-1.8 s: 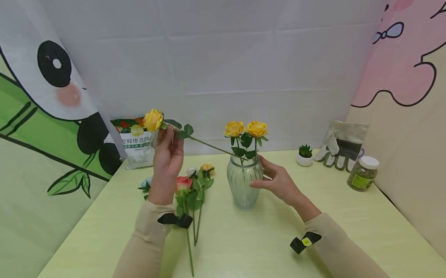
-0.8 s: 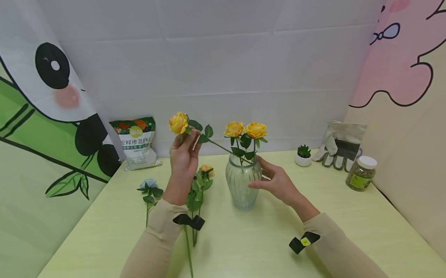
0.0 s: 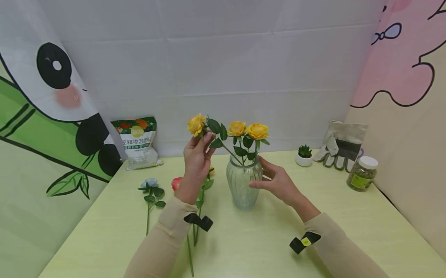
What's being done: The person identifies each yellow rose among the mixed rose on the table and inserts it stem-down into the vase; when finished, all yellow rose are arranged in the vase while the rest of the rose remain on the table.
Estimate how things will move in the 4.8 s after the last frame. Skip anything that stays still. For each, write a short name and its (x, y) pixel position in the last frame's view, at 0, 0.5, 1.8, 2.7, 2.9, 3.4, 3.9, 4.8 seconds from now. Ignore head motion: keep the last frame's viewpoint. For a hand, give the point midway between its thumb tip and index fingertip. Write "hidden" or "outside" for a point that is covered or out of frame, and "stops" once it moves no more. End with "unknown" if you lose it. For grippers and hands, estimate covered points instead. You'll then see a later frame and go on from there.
yellow rose: (212, 135) (217, 134) (227, 144) stops
left hand: (202, 133) (211, 135) (227, 143) (213, 150) (208, 154) (200, 163) (198, 174) (198, 185)

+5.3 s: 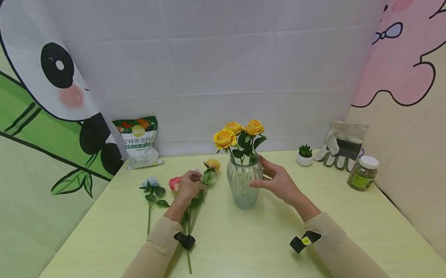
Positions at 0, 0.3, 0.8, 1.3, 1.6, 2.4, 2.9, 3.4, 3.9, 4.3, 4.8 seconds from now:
yellow rose: (208, 179) (210, 178) (208, 176) (201, 172) (190, 167) (180, 155) (172, 146) (168, 143) (170, 140) (175, 138) (182, 138)
left hand: (198, 181) (201, 179) (201, 172) (197, 167) (186, 160) (167, 152) (157, 144) (152, 142) (157, 138) (159, 134) (166, 135)

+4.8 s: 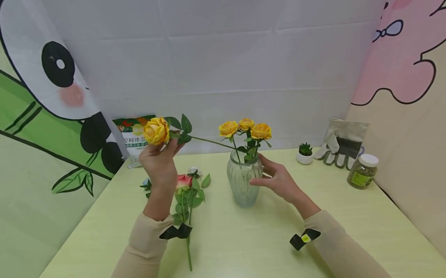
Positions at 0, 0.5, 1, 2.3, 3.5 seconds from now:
yellow rose: (182, 136) (192, 138) (202, 134) (226, 133) (231, 134)
left hand: (166, 133) (181, 135) (191, 130) (220, 134) (226, 141)

